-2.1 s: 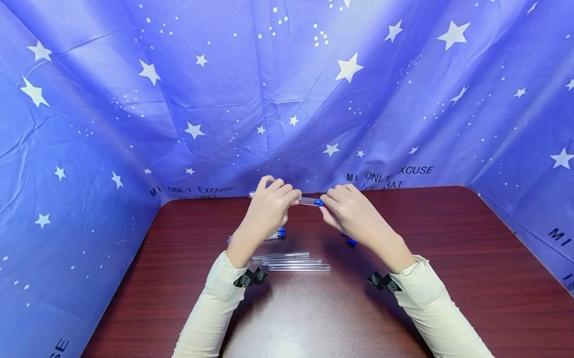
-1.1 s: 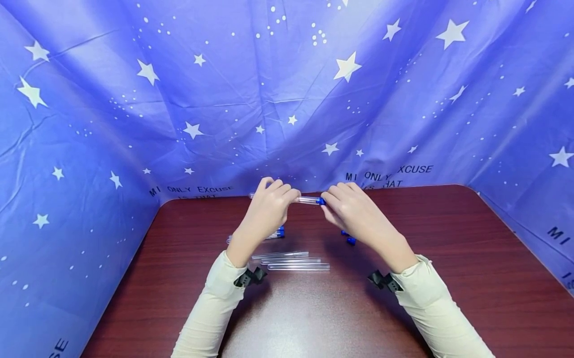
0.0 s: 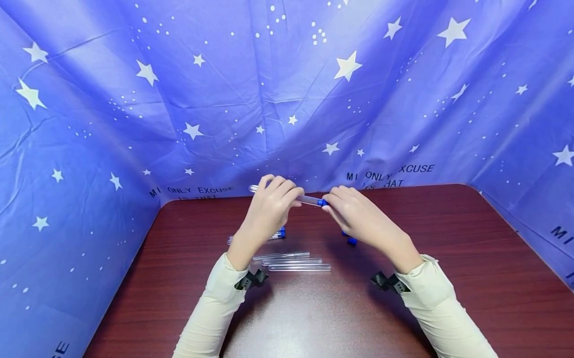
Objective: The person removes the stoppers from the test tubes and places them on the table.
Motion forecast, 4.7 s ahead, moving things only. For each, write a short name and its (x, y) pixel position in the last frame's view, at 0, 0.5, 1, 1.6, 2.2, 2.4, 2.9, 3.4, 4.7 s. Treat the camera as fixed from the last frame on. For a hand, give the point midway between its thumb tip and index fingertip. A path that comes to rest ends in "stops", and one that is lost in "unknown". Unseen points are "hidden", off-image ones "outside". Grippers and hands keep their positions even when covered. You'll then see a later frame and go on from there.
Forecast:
left hand: (310, 196) (310, 194) (308, 192) (305, 190) (304, 191) (304, 191) (305, 192) (306, 193) (299, 190)

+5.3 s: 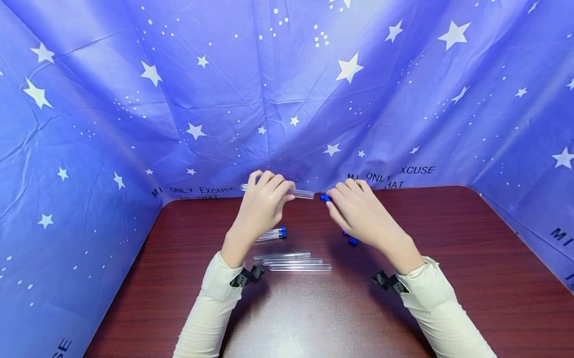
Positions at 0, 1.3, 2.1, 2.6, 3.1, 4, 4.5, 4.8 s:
clear test tube: hidden (275, 194) (275, 209) (277, 222) (279, 235) stops
blue stopper: (326, 198) (330, 191) (340, 188) (347, 193) (354, 200) (353, 211) (353, 215) (354, 217)
right hand: (338, 201) (342, 193) (351, 190) (359, 195) (365, 202) (366, 214) (366, 218) (367, 221)

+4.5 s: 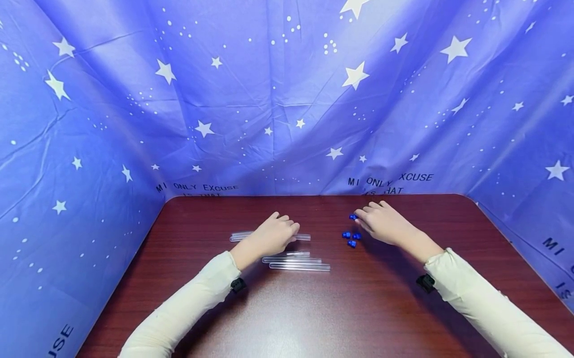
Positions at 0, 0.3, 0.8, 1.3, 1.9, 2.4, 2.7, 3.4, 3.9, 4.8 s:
blue stopper: (353, 217) (354, 219) (356, 222) (357, 227) stops

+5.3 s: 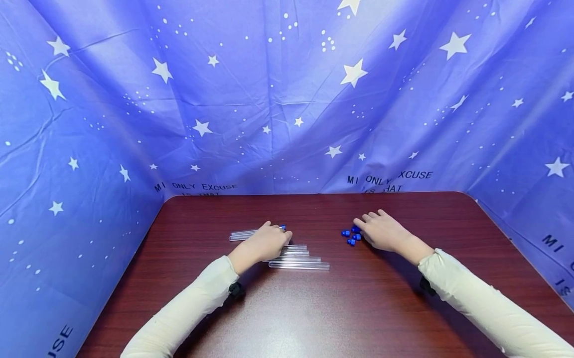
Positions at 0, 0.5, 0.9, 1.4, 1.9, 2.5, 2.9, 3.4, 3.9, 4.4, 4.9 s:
left hand: (291, 245) (290, 245) (291, 244) (289, 245) (289, 239) (282, 227) (276, 231) (274, 234) stops
right hand: (370, 230) (369, 230) (369, 230) (370, 230) (369, 226) (353, 216) (339, 218) (321, 223) (312, 227) (309, 232) (307, 232)

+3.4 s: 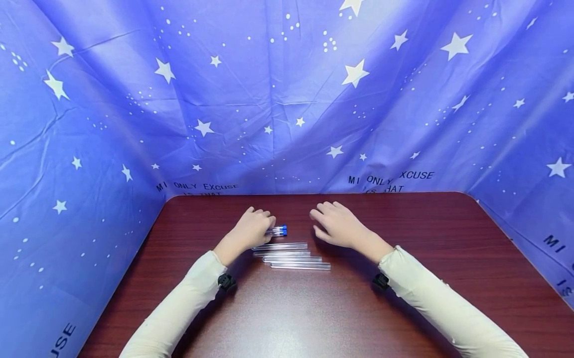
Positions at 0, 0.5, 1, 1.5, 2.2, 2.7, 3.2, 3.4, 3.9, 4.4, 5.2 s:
clear test tube: (259, 232) (259, 232) (259, 232) (259, 232) (259, 232) (259, 233) (260, 233) (261, 232) (266, 228) (273, 220) (275, 208)
blue stopper: (284, 229) (284, 229) (284, 229) (284, 229) (284, 229) (284, 230) (284, 230) (285, 229) (290, 223) (300, 218) (306, 209)
left hand: (275, 234) (275, 236) (275, 237) (275, 238) (275, 237) (275, 236) (276, 234) (278, 233) (283, 227) (291, 222) (295, 210)
right hand: (322, 223) (313, 227) (310, 231) (308, 232) (307, 233) (307, 234) (306, 233) (306, 232) (306, 226) (313, 218) (315, 210)

